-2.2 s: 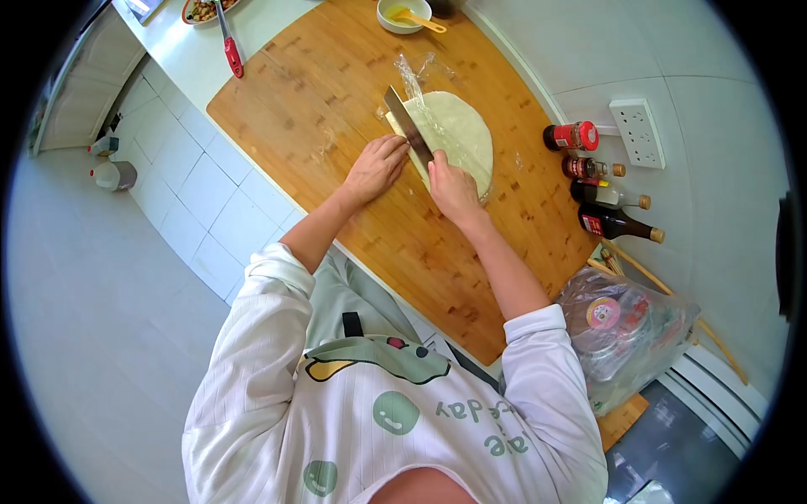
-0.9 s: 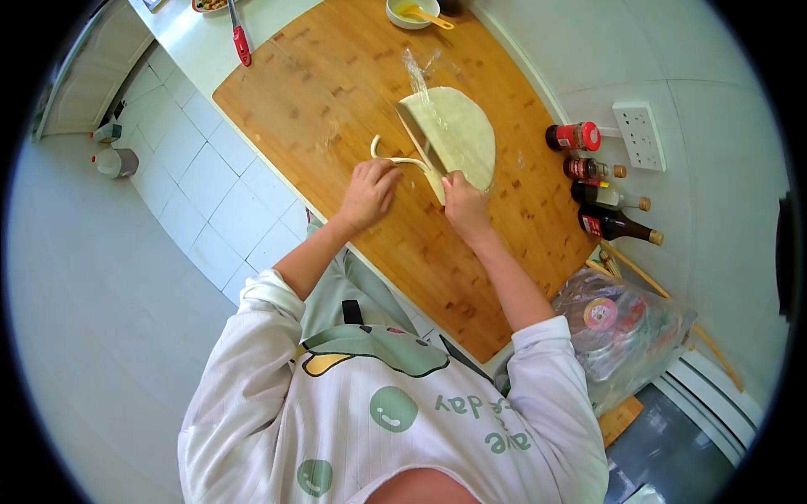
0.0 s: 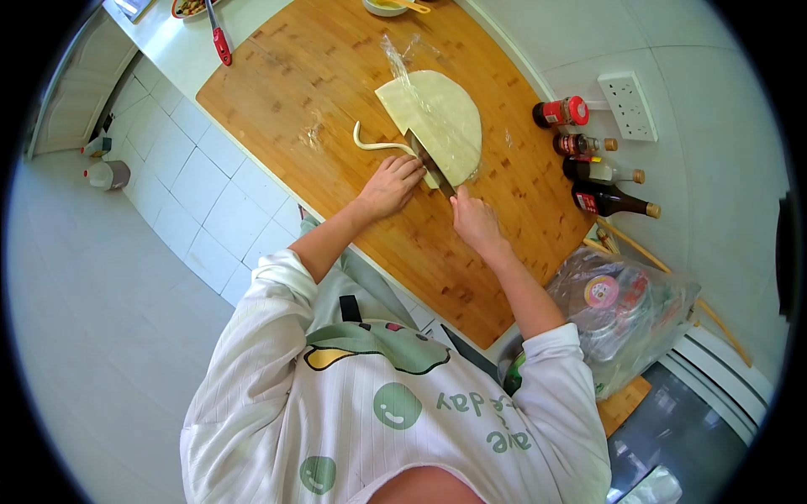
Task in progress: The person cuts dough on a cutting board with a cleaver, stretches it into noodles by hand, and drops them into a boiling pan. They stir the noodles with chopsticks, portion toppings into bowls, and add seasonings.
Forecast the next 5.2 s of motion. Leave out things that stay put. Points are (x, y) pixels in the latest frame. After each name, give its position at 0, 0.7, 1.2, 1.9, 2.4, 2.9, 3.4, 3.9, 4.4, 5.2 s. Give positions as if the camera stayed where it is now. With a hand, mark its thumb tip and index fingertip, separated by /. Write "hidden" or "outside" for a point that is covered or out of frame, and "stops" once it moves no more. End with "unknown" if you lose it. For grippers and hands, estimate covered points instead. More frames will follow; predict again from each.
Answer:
steel cleaver: (434, 168) (427, 135) (406, 115) (404, 118) (419, 126) (441, 159) (437, 162) (441, 171) (433, 183) (512, 271)
dough strip: hidden hidden hidden (400, 126) (396, 134) (400, 137) (400, 137) (402, 138) stops
left hand: (413, 187)/(424, 170) (399, 171)/(407, 155) (391, 131)/(395, 114) (392, 131)/(398, 117) (382, 151)/(385, 135) (422, 182)/(428, 170) (425, 185)/(431, 173) (424, 189)/(432, 178) (413, 189)/(422, 175) (358, 136)/(350, 132)
right hand: (453, 201)/(461, 200) (444, 168)/(451, 174) (424, 139)/(433, 142) (422, 143)/(430, 145) (438, 158)/(447, 161) (466, 190)/(475, 192) (466, 196)/(471, 197) (468, 207)/(473, 207) (459, 216)/(463, 215) (502, 292)/(518, 292)

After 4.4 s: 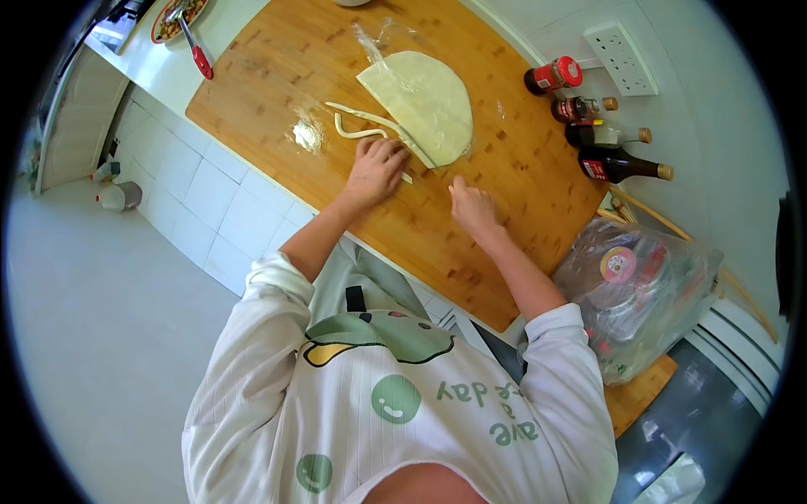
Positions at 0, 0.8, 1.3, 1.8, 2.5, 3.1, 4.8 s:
steel cleaver: (429, 164) (522, 249) stops
dough strip: (377, 132) (381, 133) (383, 132) (362, 155) (353, 145) (284, 203) hidden
left hand: (401, 171)/(407, 157) (341, 126)/(333, 123) (331, 122)/(332, 120) (287, 117)/(291, 115) (174, 96)/(183, 91) unknown
right hand: (454, 194)/(458, 193) (510, 271)/(527, 270) (405, 182)/(415, 176) (422, 210)/(420, 210) (502, 263)/(502, 260) (735, 233)/(735, 190) (116, 52)/(119, 47)

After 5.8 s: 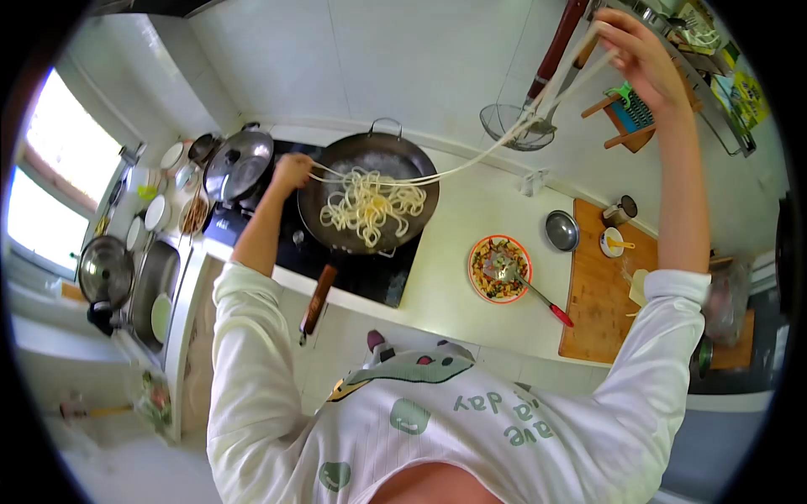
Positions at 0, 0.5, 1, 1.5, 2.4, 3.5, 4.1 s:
dough strip: (456, 169) (368, 77) (326, 80) (337, 86) hidden hidden hidden
left hand: (309, 167)/(310, 168) (349, 42)/(362, 29) (352, 34)/(361, 38) (356, 112)/(363, 98) (542, 274)/(543, 263) (637, 316)/(636, 312) (644, 307)/(643, 306)
right hand: (610, 33)/(600, 21) outside outside outside (556, 313)/(554, 309) (660, 320)/(662, 319) (671, 318)/(671, 316)

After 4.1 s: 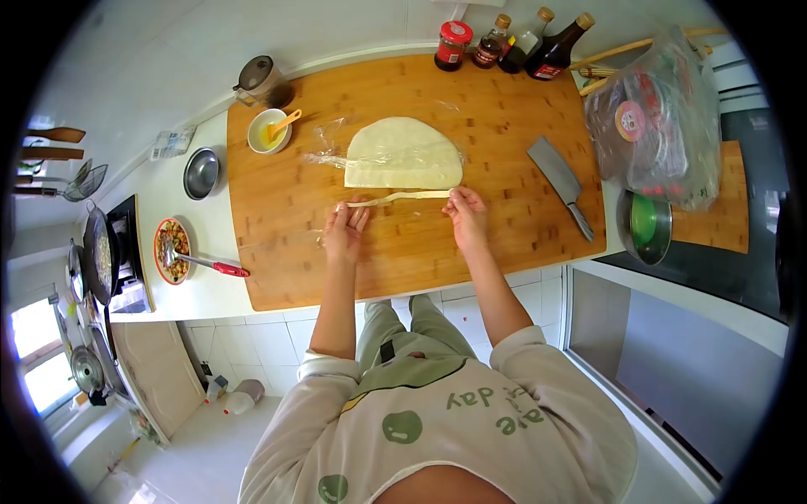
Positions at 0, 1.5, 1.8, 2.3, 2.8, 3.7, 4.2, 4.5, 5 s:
dough strip: (401, 195) (403, 270) (418, 314) (188, 370) (148, 472) (74, 383) (50, 330) (51, 322) (53, 313)
left hand: (342, 206)/(347, 202) (424, 208)/(427, 212) (427, 202)/(418, 202) unknown
right hand: (454, 195)/(456, 190) (423, 208)/(428, 199) (425, 200)/(427, 187) (349, 183)/(353, 177) (346, 188)/(343, 177) unknown

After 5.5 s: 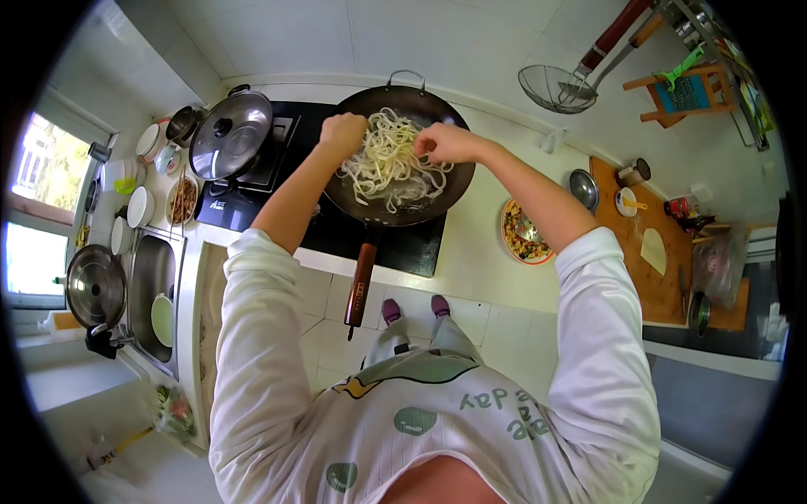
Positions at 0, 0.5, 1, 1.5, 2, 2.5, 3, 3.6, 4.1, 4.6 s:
steel cleaver: (682, 285) (682, 285) (682, 285) (682, 285) (683, 282) (676, 268) (660, 260) (662, 259) (661, 259) (660, 265)
left hand: (358, 134)/(356, 135) (612, 191)/(611, 189) (640, 296)/(640, 296) (654, 251)/(654, 242) (651, 233)/(650, 230) (660, 276)/(661, 270) stops
right hand: (436, 163)/(423, 157) (626, 253)/(622, 253) (662, 343)/(663, 340) (681, 311)/(683, 309) (687, 301)/(691, 289) (688, 280)/(686, 280) (674, 268)/(673, 268) stops

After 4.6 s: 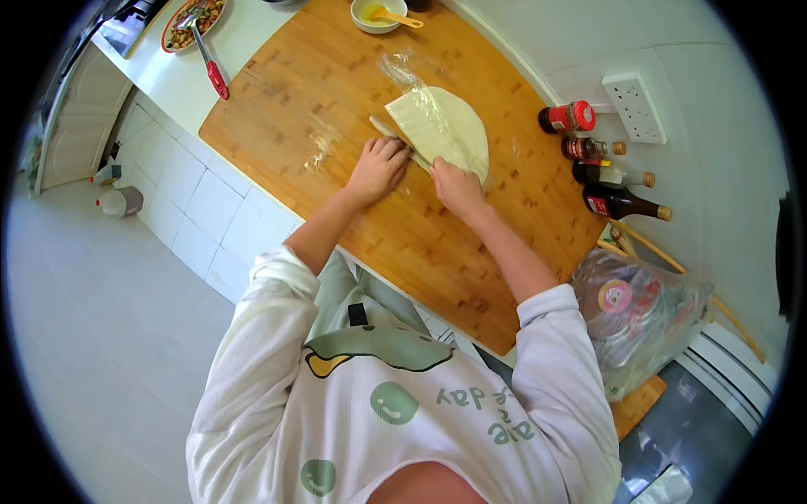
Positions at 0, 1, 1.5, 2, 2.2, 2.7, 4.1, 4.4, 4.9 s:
steel cleaver: (409, 147) (452, 183) (450, 188) (511, 262) (522, 273) stops
dough strip: (406, 150) (418, 161) (419, 161) (432, 173) (428, 168) (417, 159) (400, 192) stops
left hand: (405, 164)/(411, 150) (429, 203)/(440, 188) (430, 204)/(440, 190) (403, 159)/(406, 135) (394, 151)/(399, 128) (372, 153)/(380, 152) (362, 201)/(383, 176) (341, 183)/(353, 164) (340, 187)/(346, 172)
right hand: (433, 169)/(443, 172) (479, 217)/(487, 219) (478, 224)/(482, 226) (504, 285)/(527, 280) (510, 293)/(531, 292) (438, 199)/(444, 188) (407, 243)/(417, 214) (458, 242)/(473, 229) (453, 236)/(457, 230)

